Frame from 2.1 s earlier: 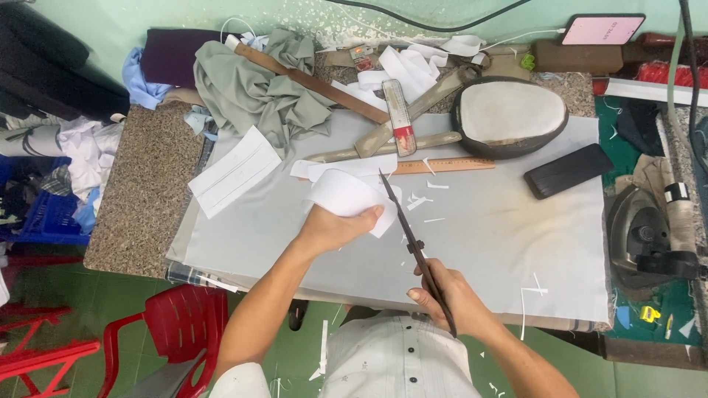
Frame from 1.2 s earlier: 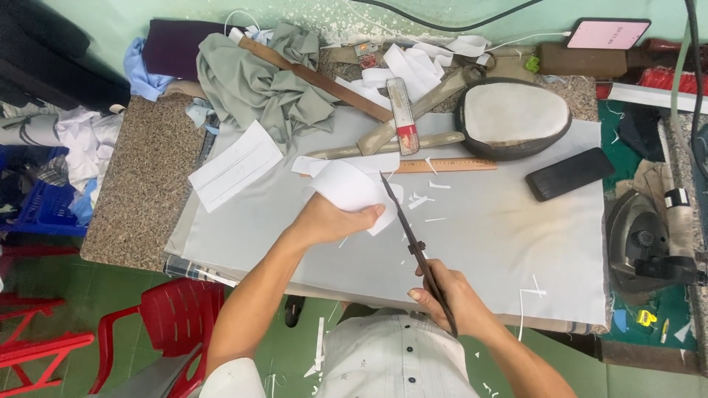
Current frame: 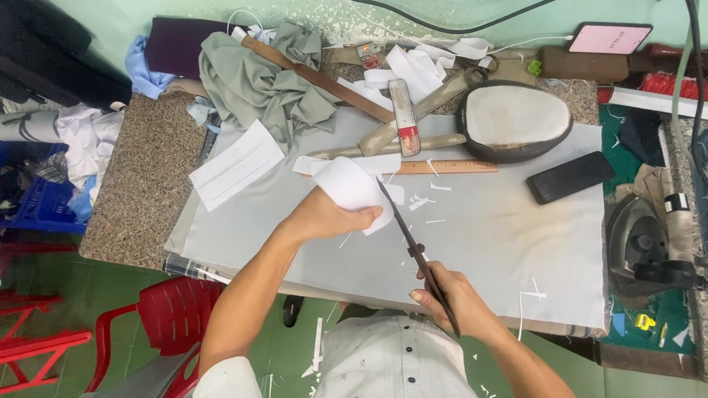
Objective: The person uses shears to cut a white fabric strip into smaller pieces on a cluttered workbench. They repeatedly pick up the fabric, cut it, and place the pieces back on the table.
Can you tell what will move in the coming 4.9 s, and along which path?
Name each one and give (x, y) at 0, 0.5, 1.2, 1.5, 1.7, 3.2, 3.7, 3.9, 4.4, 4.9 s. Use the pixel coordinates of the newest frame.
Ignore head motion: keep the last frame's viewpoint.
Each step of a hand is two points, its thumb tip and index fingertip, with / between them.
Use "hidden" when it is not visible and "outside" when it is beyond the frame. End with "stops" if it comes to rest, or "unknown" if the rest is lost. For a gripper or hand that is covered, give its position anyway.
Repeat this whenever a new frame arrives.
large dark tailor's shears: (416, 251) (414, 251) (446, 201) (443, 188) (406, 239) (395, 252) stops
white fabric strip: (353, 188) (350, 188) (362, 228) (360, 231) (327, 207) (328, 194) stops
left hand: (375, 210)/(369, 205) (371, 210)/(372, 197) (385, 221)/(388, 204) (396, 232)/(392, 216) (352, 203)/(355, 187) (354, 187)/(362, 180) stops
right hand: (413, 292)/(419, 283) (411, 293)/(415, 279) (404, 251)/(418, 234) (399, 251)/(414, 230) (400, 293)/(395, 260) (391, 299)/(393, 284) stops

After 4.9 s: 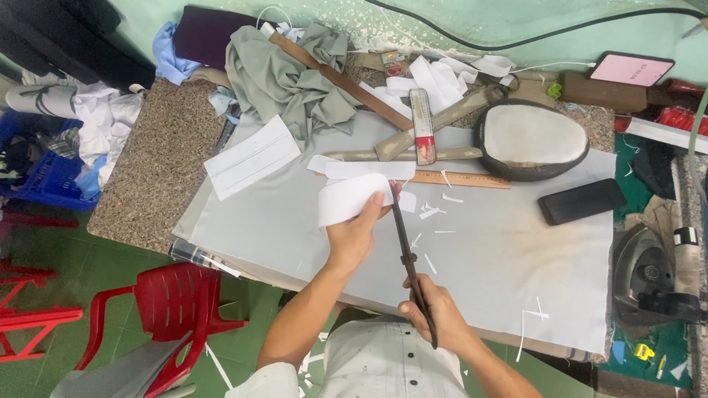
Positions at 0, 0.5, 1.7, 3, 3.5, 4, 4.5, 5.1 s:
large dark tailor's shears: (408, 259) (409, 259) (486, 237) (420, 248) (418, 252) stops
white fabric strip: (352, 196) (352, 197) (361, 220) (399, 222) (399, 223) (400, 227) stops
left hand: (380, 194)/(386, 185) (380, 193)/(388, 185) (338, 196)/(341, 194) (390, 197)/(378, 222) (392, 199)/(377, 224) (394, 205)/(386, 223) (390, 203)/(380, 224) (391, 204)/(387, 219)
right hand: (402, 304)/(405, 292) (402, 303)/(405, 292) (429, 268)/(450, 257) (405, 303)/(418, 291) (404, 300)/(411, 289) (403, 299)/(409, 287) (403, 294)/(410, 289) (401, 293)/(409, 289)

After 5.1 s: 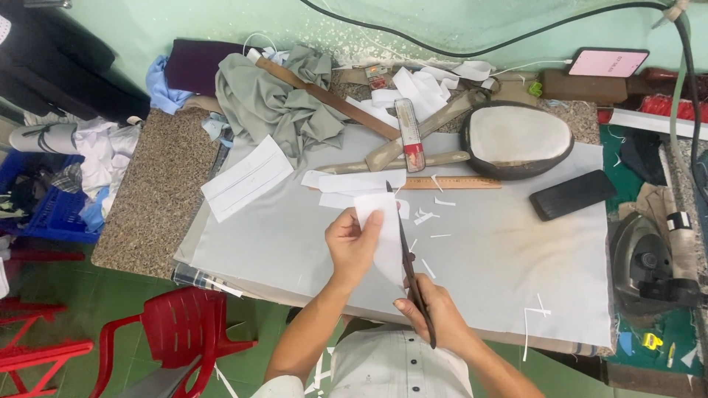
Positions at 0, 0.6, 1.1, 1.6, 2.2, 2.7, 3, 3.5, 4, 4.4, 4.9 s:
large dark tailor's shears: (408, 259) (458, 206) (417, 244) (412, 256) (411, 257) (410, 258) (409, 258) (408, 258) (414, 251) stops
white fabric strip: (385, 237) (400, 242) (395, 233) (392, 220) (392, 221) (390, 221) (388, 222) (388, 222) (398, 226) stops
left hand: (377, 213)/(375, 228) (403, 229)/(403, 242) (388, 217)/(387, 235) (385, 213)/(382, 230) (386, 215)/(376, 239) (385, 217)/(379, 237) (383, 217)/(375, 239) (383, 217)/(370, 243) (394, 221)/(375, 248) stops
right hand: (397, 300)/(405, 295) (413, 258)/(428, 236) (412, 306)/(401, 270) (405, 311)/(401, 286) (399, 308)/(402, 287) (397, 304)/(403, 290) (397, 302)/(403, 291) (398, 300)/(404, 290) (395, 306)/(400, 276) (397, 302)/(402, 278) (397, 298)/(403, 283)

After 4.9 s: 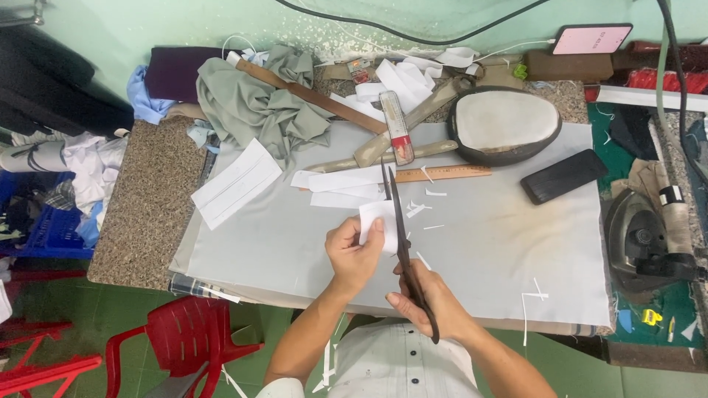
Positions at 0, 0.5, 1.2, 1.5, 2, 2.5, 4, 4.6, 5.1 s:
white fabric strip: (382, 226) (379, 226) (378, 225) (377, 225) (377, 226) (376, 227) (372, 232) stops
left hand: (379, 222)/(367, 244) (376, 223)/(364, 245) (375, 222)/(362, 247) (375, 222)/(360, 245) (375, 220)/(357, 245) (373, 220)/(357, 242) (372, 222)/(338, 239) stops

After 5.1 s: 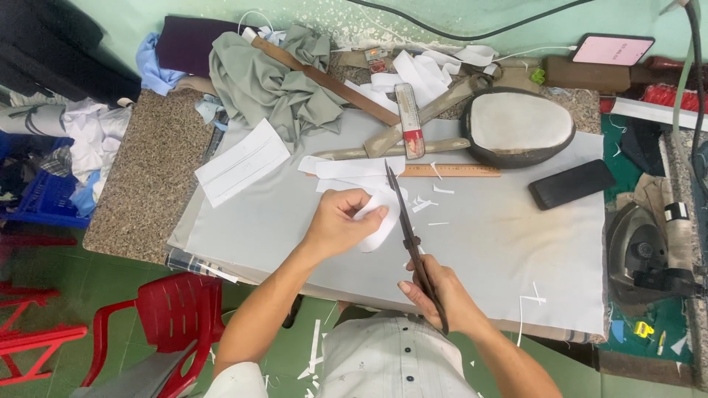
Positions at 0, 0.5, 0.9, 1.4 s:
left hand: (384, 210)/(357, 225) (381, 210)/(354, 223) (380, 209)/(342, 213) (379, 208)/(350, 216)

